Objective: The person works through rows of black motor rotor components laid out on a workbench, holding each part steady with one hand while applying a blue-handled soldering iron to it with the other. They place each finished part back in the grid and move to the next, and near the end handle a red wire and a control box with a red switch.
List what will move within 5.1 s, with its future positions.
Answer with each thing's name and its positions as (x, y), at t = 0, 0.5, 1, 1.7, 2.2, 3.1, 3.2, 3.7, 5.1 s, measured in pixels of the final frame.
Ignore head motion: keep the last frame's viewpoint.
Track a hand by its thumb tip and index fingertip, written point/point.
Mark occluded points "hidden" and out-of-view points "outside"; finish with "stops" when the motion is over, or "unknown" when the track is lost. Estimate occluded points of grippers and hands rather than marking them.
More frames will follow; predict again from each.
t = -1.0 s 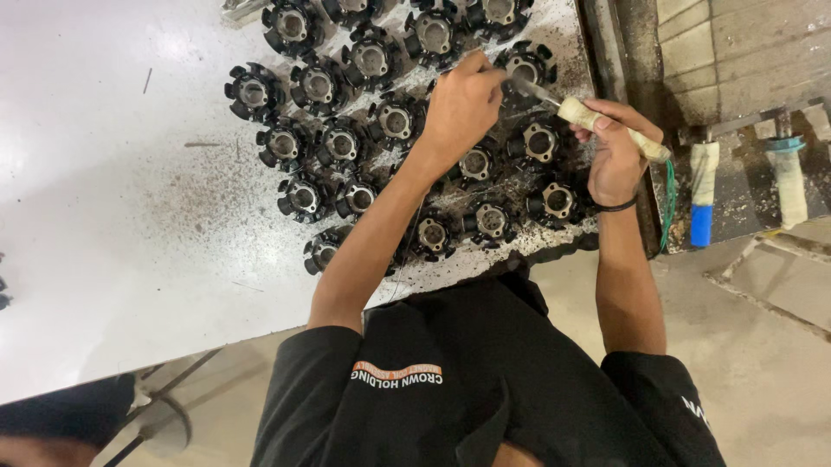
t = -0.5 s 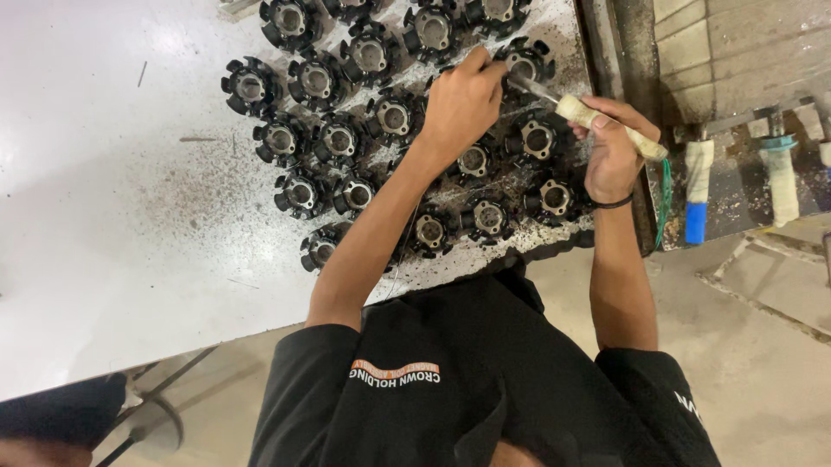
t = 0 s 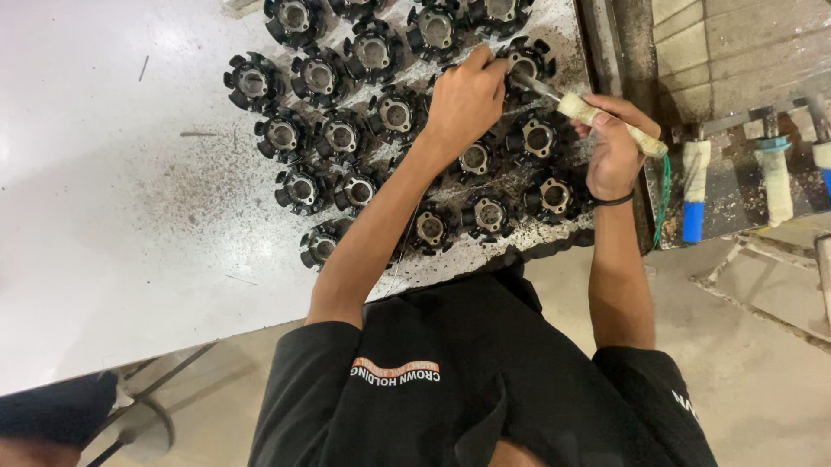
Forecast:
soldering iron with cream taped handle: (591, 114) (590, 116) (569, 45) (562, 40) (562, 44) (564, 41) (562, 42) outside outside
thin silver solder wire: (418, 208) (417, 213) (393, 168) (394, 171) (402, 159) (406, 160) (412, 155) (383, 120) (396, 111)
left hand: (497, 78)/(504, 66) (499, 77)/(504, 67) outside (473, 10)/(477, 3) (472, 9)/(478, 3) (475, 6)/outside outside outside outside
right hand: (605, 118)/(592, 100) (603, 120)/(595, 99) (582, 46)/(573, 32) (578, 44)/(566, 29) (575, 46)/(564, 30) (580, 42)/(569, 26) (584, 42)/(573, 25) outside outside

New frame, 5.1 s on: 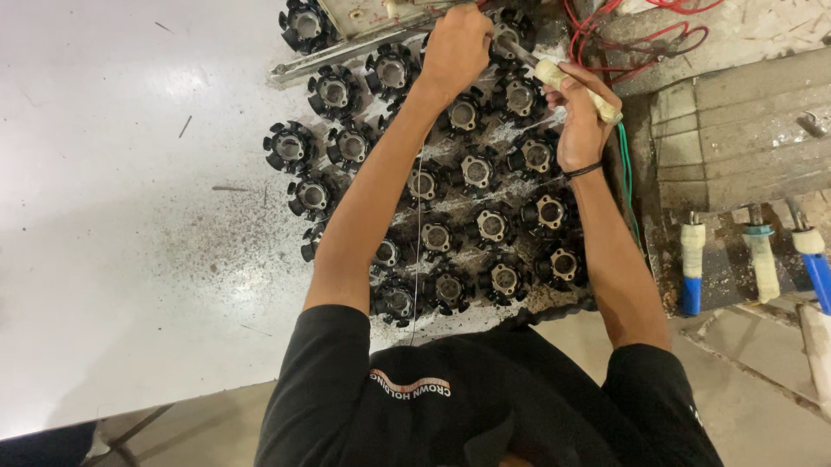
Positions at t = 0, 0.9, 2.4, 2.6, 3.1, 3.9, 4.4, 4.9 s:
soldering iron with cream taped handle: (562, 80) (732, 277) (718, 275) stops
thin silver solder wire: (421, 182) (371, 245) (394, 287) (480, 286) hidden hidden (418, 372) (226, 328)
red test leads with taped probes: (626, 39) (626, 39) (767, 32) (565, 234) (607, 324) (627, 427) (586, 319) (591, 307)
left hand: (492, 31)/(490, 28) (398, 124)/(394, 119) (408, 318)/(406, 283) (525, 370)/(491, 290) (549, 434)/(545, 420) (580, 396)/(602, 400) (436, 373)/(436, 370) (230, 305)/(228, 315)
right hand: (568, 80)/(561, 66) (743, 286)/(748, 262) outside (625, 217)/(655, 183) (741, 244)/(738, 236) (746, 353)/(751, 339) (618, 298)/(627, 289) (581, 281)/(586, 278)

